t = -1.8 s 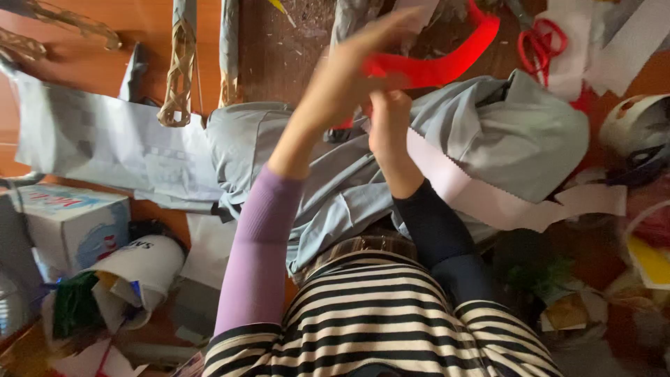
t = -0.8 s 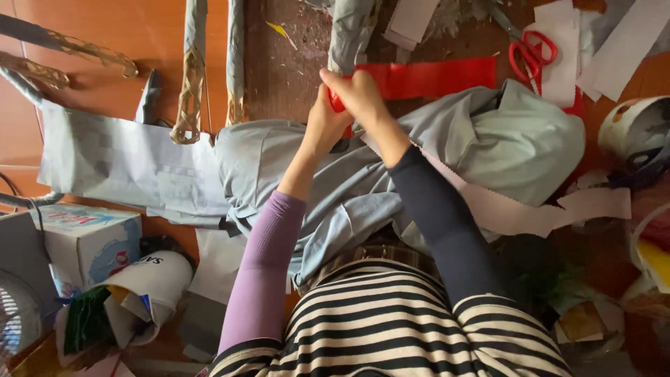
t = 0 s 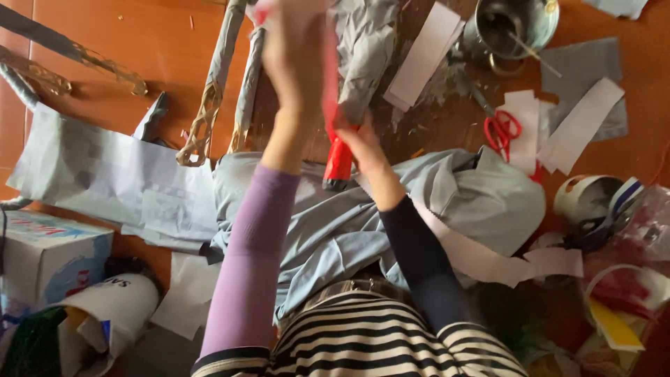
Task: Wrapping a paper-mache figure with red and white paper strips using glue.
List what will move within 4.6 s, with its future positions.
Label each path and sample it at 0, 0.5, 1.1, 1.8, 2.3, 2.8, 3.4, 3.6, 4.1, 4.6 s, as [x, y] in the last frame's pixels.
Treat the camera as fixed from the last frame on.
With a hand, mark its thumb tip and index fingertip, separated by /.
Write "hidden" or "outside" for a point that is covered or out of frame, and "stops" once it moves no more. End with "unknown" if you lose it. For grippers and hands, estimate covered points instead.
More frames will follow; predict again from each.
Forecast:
paper-mache horse figure on a bamboo frame: [361, 37] [340, 14] [324, 20] [326, 14] [311, 11] [316, 7] [318, 4] [321, 6] stops
red paper strip with white back: [331, 89] [390, 104] [397, 120] [352, 121] [324, 92] [363, 80] [376, 88] [378, 91] [362, 98] [370, 97]
left hand: [317, 18]/outside [362, 77]/[342, 49] [363, 118]/[338, 94] [361, 141]/[325, 85] [310, 61]/[249, 30] [424, 43]/[457, 0] [362, 96]/[358, 85] [363, 100]/[359, 95] [357, 115]/[335, 96] [357, 103]/[345, 85]
right hand: [340, 128]/[357, 102] [376, 106]/[375, 105] [371, 121]/[363, 118] [343, 92]/[334, 99] [342, 93]/[333, 97] [359, 102]/[385, 81] [387, 92]/[388, 86] [341, 146]/[349, 123] [330, 150]/[336, 127] [391, 100]/[389, 95]

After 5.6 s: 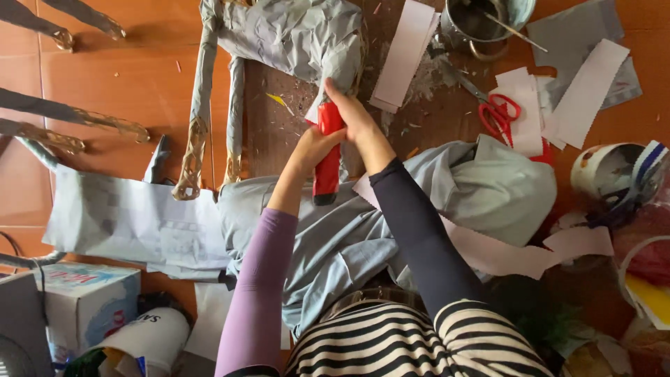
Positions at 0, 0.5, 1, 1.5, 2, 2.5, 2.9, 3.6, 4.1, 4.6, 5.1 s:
paper-mache horse figure on a bamboo frame: [285, 37] [287, 37] [295, 34] [288, 25] [285, 31] [267, 37] [262, 40] [271, 39] [278, 36] stops
red paper strip with white back: [330, 118] [328, 125] [343, 81] [343, 70] [339, 63] [327, 60] [329, 74] [315, 103] [327, 120] stops
thin glue applicator stick: [515, 32] [515, 32] [515, 32] [515, 32] [515, 32] [491, 12] [459, 39] [434, 44] [362, 102] [361, 98] [370, 97]
left hand: [340, 134]/[333, 135] [325, 97]/[319, 80] [348, 104]/[317, 67] [344, 89]/[327, 54] [346, 93]/[345, 65] [334, 85]/[331, 60] [322, 75]/[319, 57] [303, 71]/[311, 58] [303, 86]/[307, 73] [322, 104]/[317, 66] [322, 101]/[318, 65]
right hand: [330, 82]/[327, 91] [335, 94]/[315, 92] [354, 83]/[352, 90] [352, 74]/[350, 82] [354, 74]/[358, 72] [504, 20]/[504, 20] [468, 61]/[468, 66] [439, 79]/[431, 76] [389, 122]/[387, 115] [384, 115]/[383, 106] [395, 113]/[395, 106]

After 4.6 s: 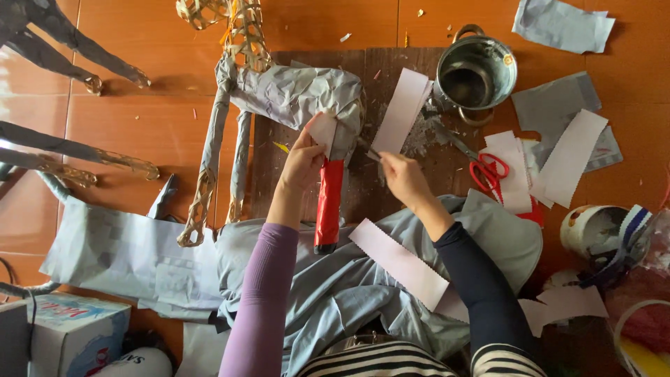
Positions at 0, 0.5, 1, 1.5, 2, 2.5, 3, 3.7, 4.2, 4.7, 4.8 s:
paper-mache horse figure on a bamboo frame: [288, 94] [291, 92] [294, 94] [289, 89] [295, 95] [291, 89] [291, 82] [287, 57] [311, 53] [335, 49] [339, 47]
red paper strip with white back: [331, 168] [333, 163] [337, 163] [337, 148] [341, 145] [329, 145] [329, 134] [340, 112] [451, 115] stops
thin glue applicator stick: [361, 145] [369, 144] [362, 134] [493, 57] stops
left hand: [326, 147]/[323, 114] [326, 144]/[324, 114] [325, 149]/[323, 115] [324, 113]/[316, 91] [308, 130]/[315, 112] [337, 182]/[321, 154] [333, 192]/[323, 167] [328, 180]/[329, 165] unknown
right hand: [382, 160]/[381, 152] [391, 159]/[391, 153] [385, 154]/[384, 149] [446, 95]/[437, 96] [348, 124]/[356, 132] [350, 121]/[349, 127] [362, 98]/[373, 84] [357, 51]/[361, 53] [352, 133]/[343, 142] [343, 136]/[349, 122] [355, 131]/[368, 113]

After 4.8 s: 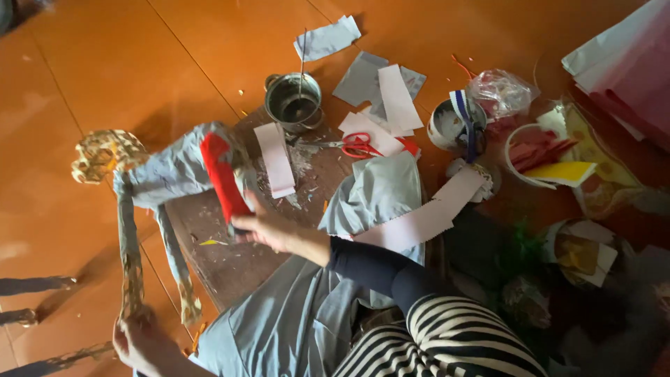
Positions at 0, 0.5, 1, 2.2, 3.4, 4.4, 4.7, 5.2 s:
paper-mache horse figure on a bamboo frame: [170, 173] [189, 169] [201, 172] stops
dark gray paper piece: hidden hidden hidden [455, 259] [281, 275] [290, 295] [284, 301] [285, 269]
crumpled dark gray paper sheet: hidden hidden hidden [454, 264] [281, 274] [274, 295] [245, 314] [155, 324]
left hand: [132, 334]/[130, 325] [210, 315]/[210, 305] [211, 332]/[213, 325] [207, 324]/[201, 329] [292, 312]/[284, 293] [285, 318]/[278, 305] [254, 328]/[249, 318] [165, 345]/[153, 349]
right hand: [236, 216]/[242, 192] [292, 196]/[303, 169] [335, 238]/[332, 230] [457, 235]/[470, 221] [276, 320]/[259, 285] [278, 327]/[265, 275] [291, 304]/[282, 259] [297, 275]/[295, 229]

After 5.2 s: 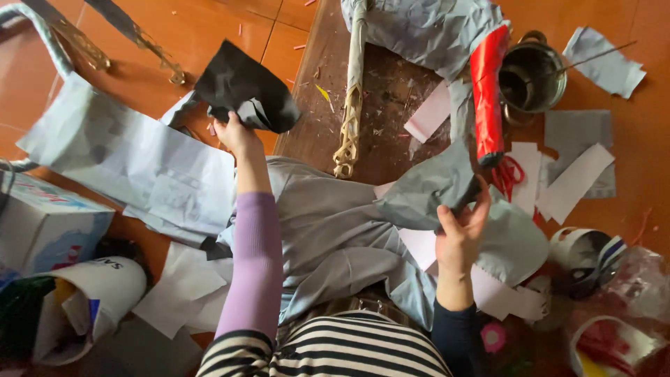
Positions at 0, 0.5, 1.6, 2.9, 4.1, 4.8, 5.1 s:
paper-mache horse figure on a bamboo frame: [424, 26] [424, 26] [424, 26] [424, 26] [436, 65] [429, 63] [427, 66]
dark gray paper piece: [431, 191] [418, 184] [400, 223] [367, 154] [362, 168] [343, 168] [338, 167]
crumpled dark gray paper sheet: [246, 89] [274, 119] stops
left hand: [234, 111]/[222, 104] [246, 117]/[228, 109] [357, 205]/[370, 206] [354, 156]/[347, 145] [372, 149]/[358, 126] [367, 144]/[367, 132] [370, 147]/[371, 133]
right hand: [443, 207]/[478, 176] [441, 207]/[467, 170] [413, 211]/[440, 167] [362, 147]/[371, 141] [382, 202]/[380, 199] [368, 151]/[372, 144] [366, 158]/[363, 150]

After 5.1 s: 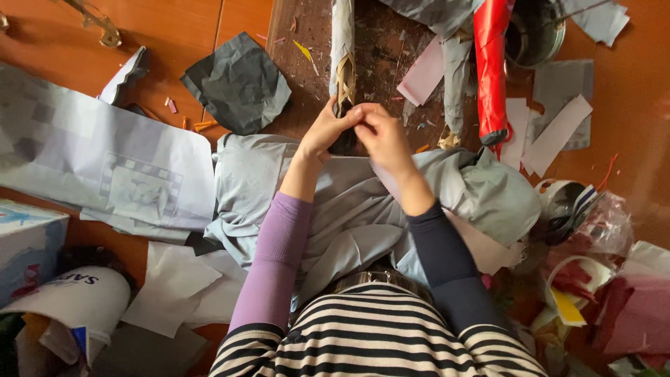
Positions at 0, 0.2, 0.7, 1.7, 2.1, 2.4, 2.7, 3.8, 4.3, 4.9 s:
paper-mache horse figure on a bamboo frame: [429, 13] [433, 10] outside outside outside outside outside outside outside outside
red paper strip with white back: [473, 243] [473, 243] [475, 228] [550, 160] [530, 132] [470, 120] [437, 119] [432, 114] [435, 117] [422, 127]
dark gray paper piece: [345, 138] [346, 126] [389, 117] [401, 118] [377, 124] [373, 118] [361, 137] [361, 137] [361, 137] hidden
left hand: [360, 110]/[356, 93] [356, 101]/[354, 96] [347, 93]/[352, 92] [348, 97]/[357, 89] [345, 93]/[347, 94] [335, 69]/[357, 74] [274, 97]/[296, 102] [317, 117]/[315, 113] [333, 114]/[334, 99] [351, 129]/[335, 112]
right hand: [358, 123]/[355, 114] [393, 140]/[396, 132] [419, 153]/[417, 143] [496, 35]/[492, 27] [542, 68]/[553, 22] [385, 111]/[378, 86] [344, 119]/[332, 100] [365, 121]/[367, 111] [362, 119]/[366, 111] [352, 116]/[338, 125]

